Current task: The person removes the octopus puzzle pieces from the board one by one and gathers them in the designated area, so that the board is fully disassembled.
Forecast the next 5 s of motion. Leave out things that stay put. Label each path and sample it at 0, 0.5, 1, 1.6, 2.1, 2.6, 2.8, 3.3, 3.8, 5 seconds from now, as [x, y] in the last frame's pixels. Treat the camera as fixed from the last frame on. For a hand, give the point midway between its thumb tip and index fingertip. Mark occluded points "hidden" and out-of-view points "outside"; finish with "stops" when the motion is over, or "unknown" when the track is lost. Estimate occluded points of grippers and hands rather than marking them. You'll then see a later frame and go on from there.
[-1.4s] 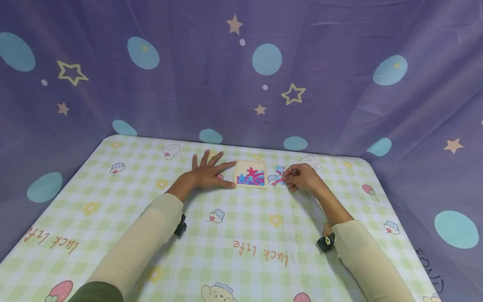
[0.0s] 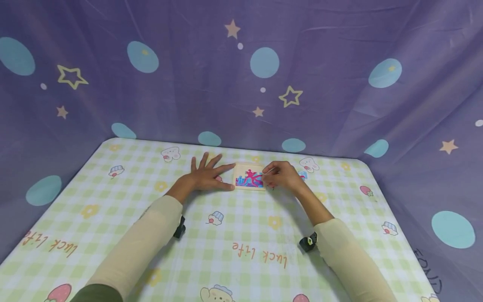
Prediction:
magenta octopus center puzzle piece: [251, 174] [251, 174] [251, 174] [251, 174] [251, 173] [253, 171] [253, 171] [255, 170] [261, 174] [289, 179]
right hand: [257, 176] [250, 176] [247, 177] [246, 178] [247, 177] [248, 173] [249, 172] [252, 172] [258, 175] [285, 179]

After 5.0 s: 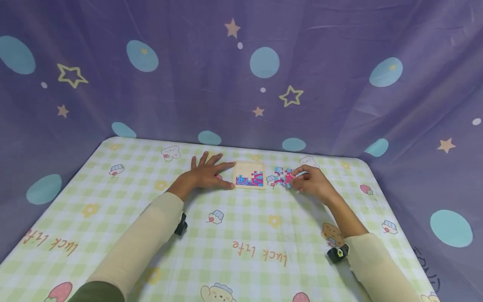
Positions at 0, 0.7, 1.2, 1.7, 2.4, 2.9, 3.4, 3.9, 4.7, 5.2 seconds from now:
right hand: [285, 179] [288, 182] [288, 181] [281, 178] [265, 178] [257, 178] [255, 177] [255, 177] [254, 179] [257, 174]

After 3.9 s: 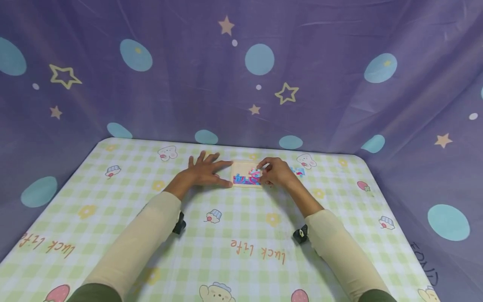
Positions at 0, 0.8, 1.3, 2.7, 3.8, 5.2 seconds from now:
pink striped edge puzzle piece: [255, 173] [254, 171] [258, 170] [301, 177] [301, 181] [301, 183]
right hand: [252, 176] [251, 178] [254, 173] [298, 177] [294, 176] [250, 175]

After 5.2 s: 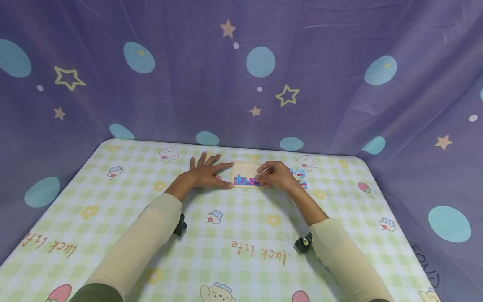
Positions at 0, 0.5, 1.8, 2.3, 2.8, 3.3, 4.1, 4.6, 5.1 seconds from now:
mostly blue corner puzzle piece: [239, 180] [239, 180] [239, 180] [240, 178] [241, 178] [245, 178] [269, 181] [277, 187] [276, 190]
right hand: [251, 176] [244, 177] [238, 182] [239, 178] [240, 177] [245, 179] [268, 180] [276, 185] [275, 189]

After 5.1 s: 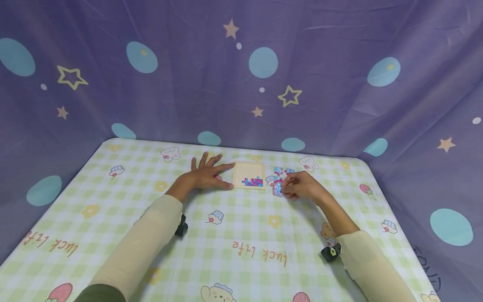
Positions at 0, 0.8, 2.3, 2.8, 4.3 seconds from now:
right hand: [277, 190] [266, 183] [247, 184] [248, 184] [251, 179]

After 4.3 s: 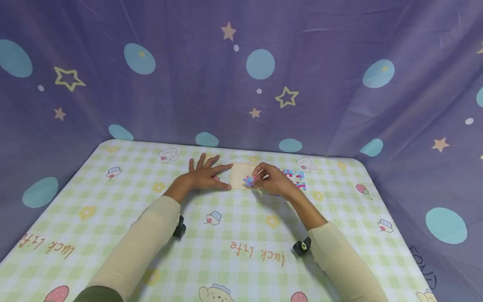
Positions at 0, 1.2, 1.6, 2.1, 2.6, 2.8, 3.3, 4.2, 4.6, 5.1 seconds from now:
blue and purple edge puzzle piece: [249, 181] [281, 183] [288, 191] [288, 193] [289, 193] [289, 195] [289, 195] hidden hidden hidden
right hand: [249, 180] [283, 183] [288, 191] [287, 192] [285, 190] [281, 188] [266, 185] [252, 185] stops

